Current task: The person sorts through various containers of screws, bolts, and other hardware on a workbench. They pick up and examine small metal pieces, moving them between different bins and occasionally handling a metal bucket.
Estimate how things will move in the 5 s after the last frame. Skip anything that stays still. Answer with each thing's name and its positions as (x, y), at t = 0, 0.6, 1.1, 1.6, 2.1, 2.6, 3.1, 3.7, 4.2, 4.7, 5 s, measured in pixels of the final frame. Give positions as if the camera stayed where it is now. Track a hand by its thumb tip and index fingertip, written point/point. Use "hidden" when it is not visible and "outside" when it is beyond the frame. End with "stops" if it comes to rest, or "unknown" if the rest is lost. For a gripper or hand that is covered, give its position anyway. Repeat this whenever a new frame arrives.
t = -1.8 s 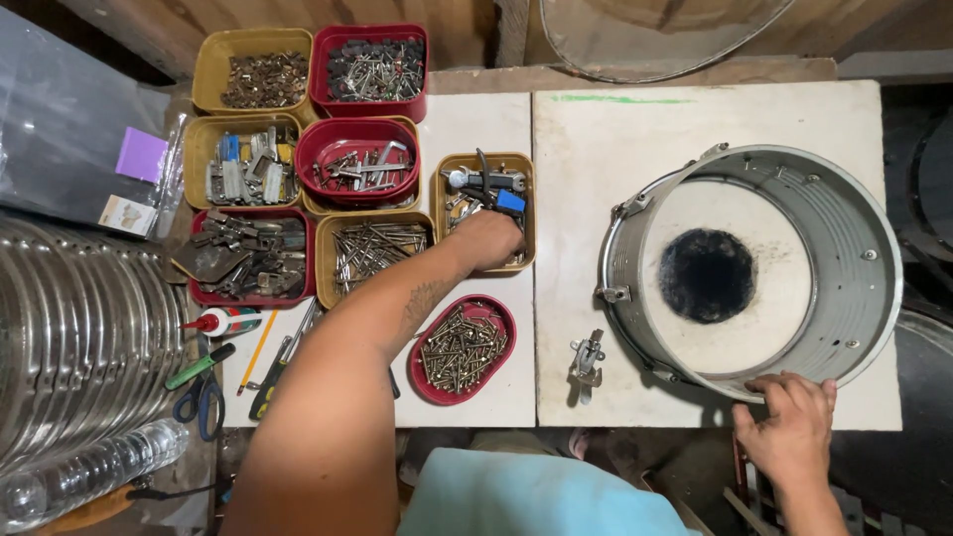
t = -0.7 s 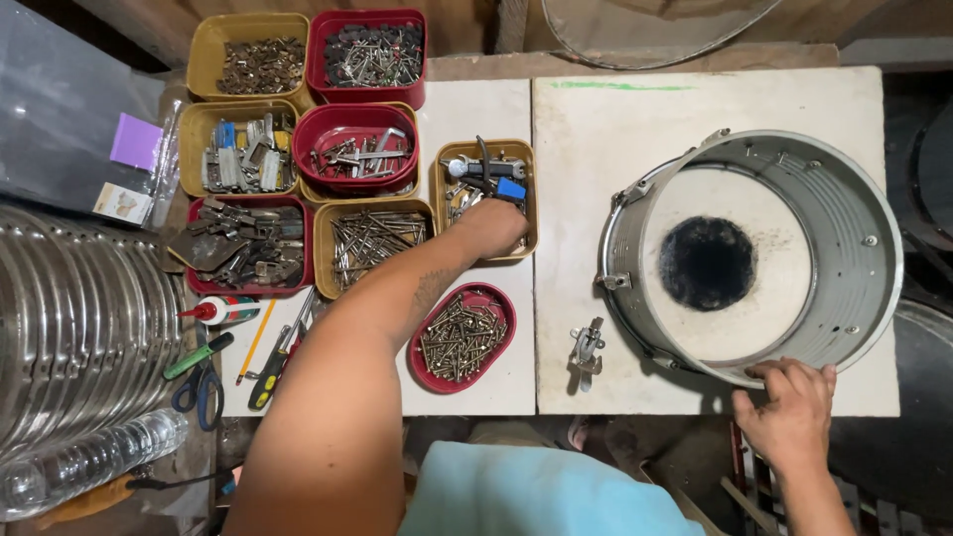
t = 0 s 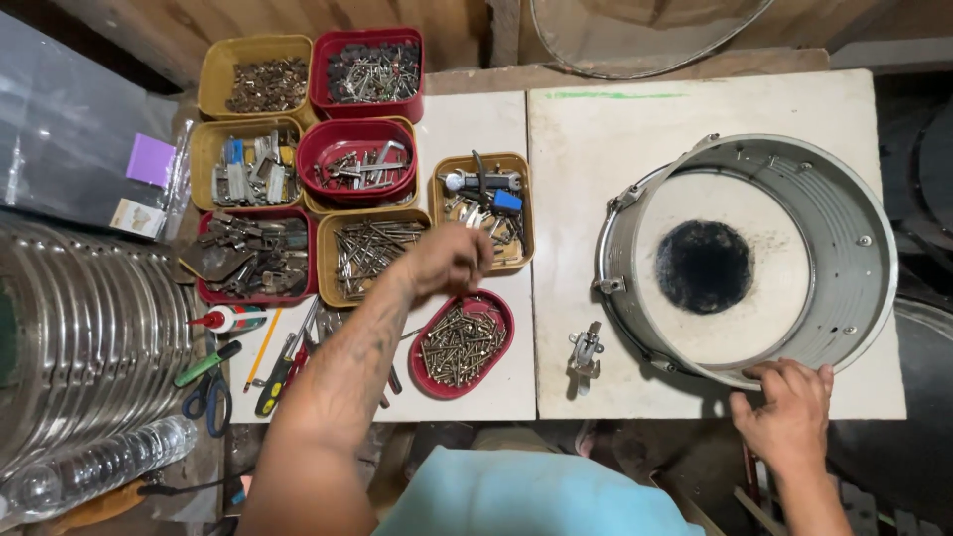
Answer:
left hand: (471, 266)/(483, 263) (508, 250)/(512, 249) (515, 242)/(507, 238) (475, 250)/(489, 244) (459, 242)/(466, 247) (468, 232)/(474, 216) (451, 186)/(478, 174) (459, 240)/(461, 248) (464, 237)/(464, 249) (469, 288)/(464, 284) (453, 248)/(470, 250)

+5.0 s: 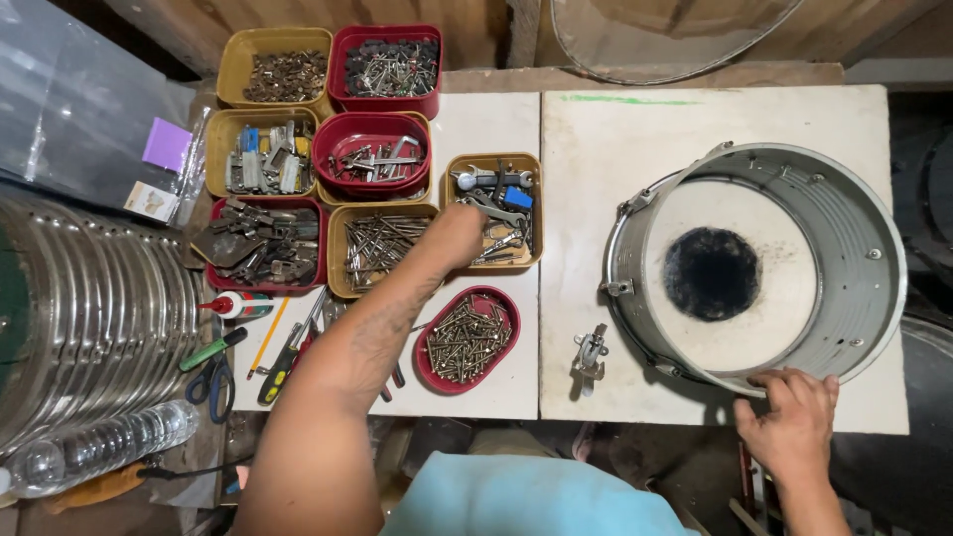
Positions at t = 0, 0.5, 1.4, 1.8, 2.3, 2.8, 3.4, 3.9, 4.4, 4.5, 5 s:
left hand: (463, 243)/(480, 245) (456, 191)/(470, 184) (454, 229)/(479, 222) (450, 233)/(465, 238) (488, 237)/(477, 243) (486, 229)/(482, 239) (477, 235)/(465, 240) (482, 220)/(474, 230) (493, 223)/(485, 231) (494, 219)/(489, 223) (479, 226)/(486, 219)

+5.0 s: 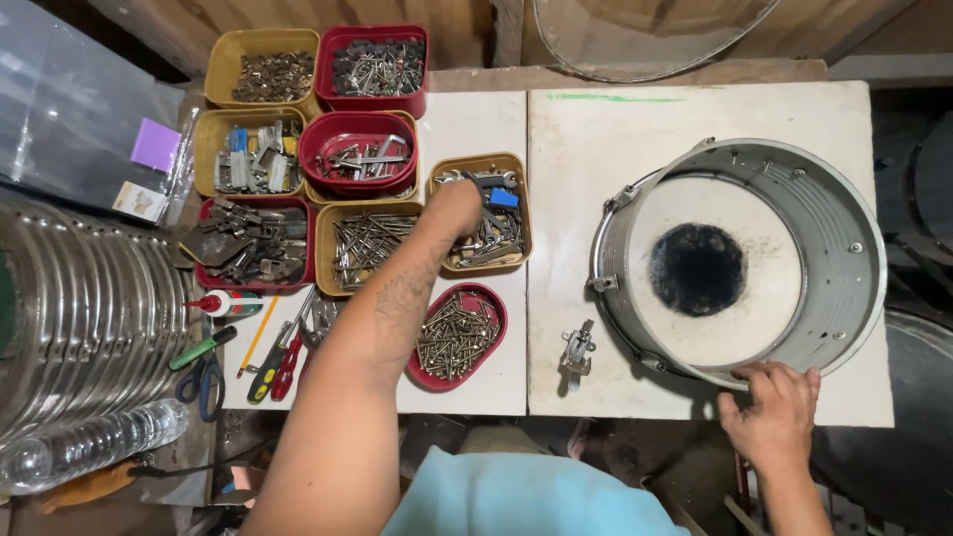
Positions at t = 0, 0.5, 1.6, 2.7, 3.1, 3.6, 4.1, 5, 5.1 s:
yellow tub of wrenches and mixed hardware: (479, 211) (479, 211) (478, 210) (497, 195) (509, 195) (510, 200) stops
small blue block: (503, 198) (503, 198) (503, 198) (527, 204) (531, 211) (532, 216) stops
large open-end wrench: (482, 179) (482, 179) (482, 179) (518, 171) (538, 178) (539, 182) (536, 185) (527, 199) (520, 203)
left hand: (466, 223)/(473, 215) (474, 224)/(470, 227) (524, 242)/(472, 221) (476, 246)/(460, 236) (463, 240)/(459, 224) (462, 245)/(457, 232) (474, 253)/(473, 260) (511, 234)/(507, 229) (479, 238)/(472, 221)

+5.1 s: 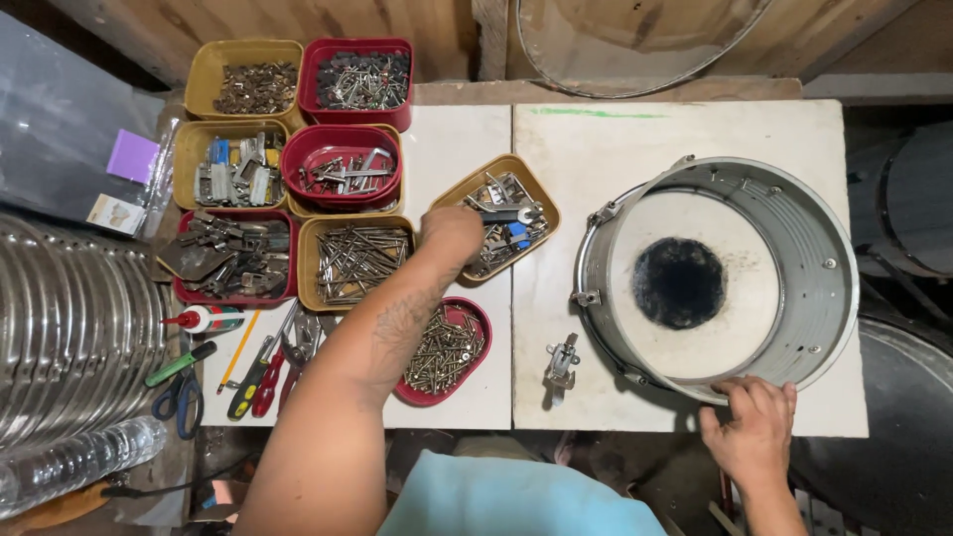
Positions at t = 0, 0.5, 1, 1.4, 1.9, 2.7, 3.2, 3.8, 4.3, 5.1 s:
yellow tub of wrenches and mixed hardware: (493, 217) (493, 217) (493, 217) (493, 217) (488, 216) (485, 213) (482, 209) stops
red oval tub of screws: (441, 351) (441, 351) (441, 351) (441, 351) (441, 351) (441, 351) (441, 351) (441, 351) (441, 351) (450, 372)
small blue block: (517, 231) (523, 229) (477, 191) hidden hidden hidden hidden hidden (461, 202) (461, 202)
left hand: (461, 251)/(454, 234) (509, 239)/(525, 212) (456, 204)/(465, 190) (510, 246)/(514, 199) (470, 198)/(494, 167) (494, 230)/(497, 171) (502, 215)/(462, 158) (477, 185)/(442, 140) (456, 320)/(451, 322) (436, 408)/(433, 380)
right hand: (711, 410)/(718, 389) (711, 409)/(720, 389) (708, 410)/(718, 389) (711, 409)/(720, 389) (709, 410)/(718, 388) (708, 410)/(717, 391) (710, 410)/(717, 390) (708, 413)/(718, 390) (703, 414)/(716, 387) (705, 431)/(716, 387)

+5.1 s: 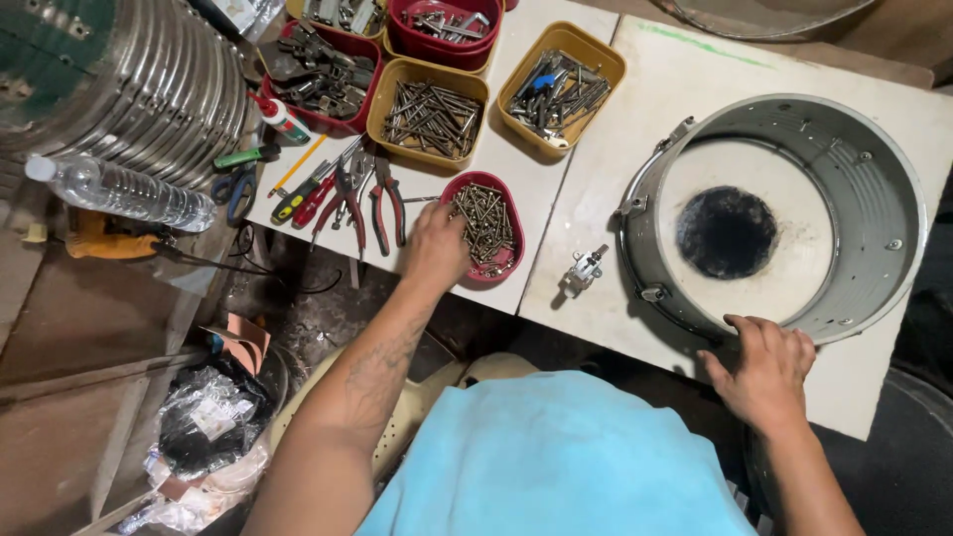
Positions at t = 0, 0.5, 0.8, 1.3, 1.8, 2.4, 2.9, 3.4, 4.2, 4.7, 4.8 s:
left hand: (460, 246)/(465, 221) (506, 286)/(502, 212) (486, 279)/(483, 243) (504, 281)/(490, 194) (508, 266)/(494, 236) (496, 273)/(491, 241) (463, 219)/(460, 230) (468, 223)/(485, 204) (494, 243)/(511, 218) (488, 237)/(508, 219) (498, 242)/(514, 215)

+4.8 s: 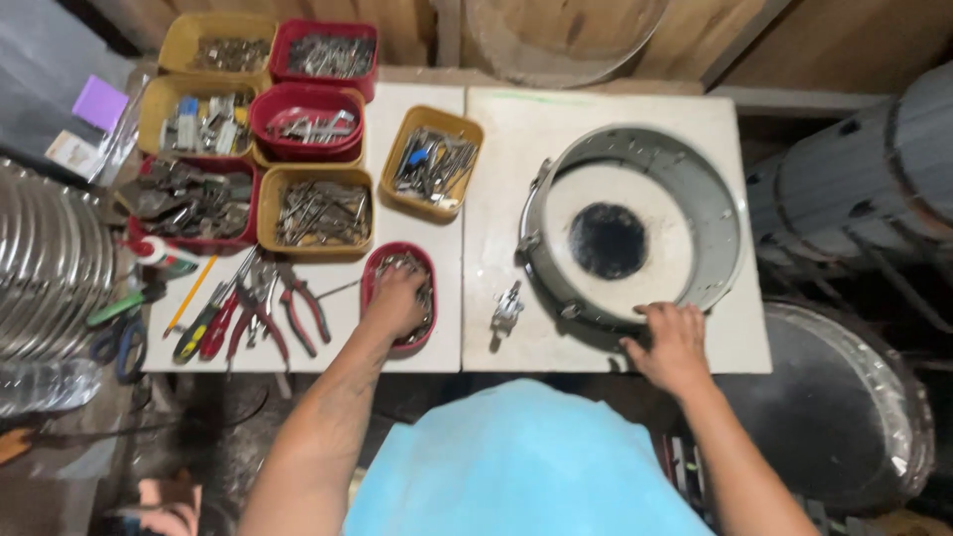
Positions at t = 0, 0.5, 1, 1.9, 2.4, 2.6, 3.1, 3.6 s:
left hand: (422, 309)/(429, 280) (387, 288)/(400, 264) (399, 309)/(414, 273) (390, 308)/(417, 276) (365, 350)/(397, 336) (395, 353)/(406, 330) (413, 345)/(418, 320) (425, 369)/(421, 319)
right hand: (630, 344)/(638, 311) (622, 343)/(638, 308) (627, 335)/(650, 300) (613, 363)/(640, 314) (609, 363)/(636, 312) (609, 362)/(637, 312) (612, 361)/(641, 314) (622, 360)/(632, 308)

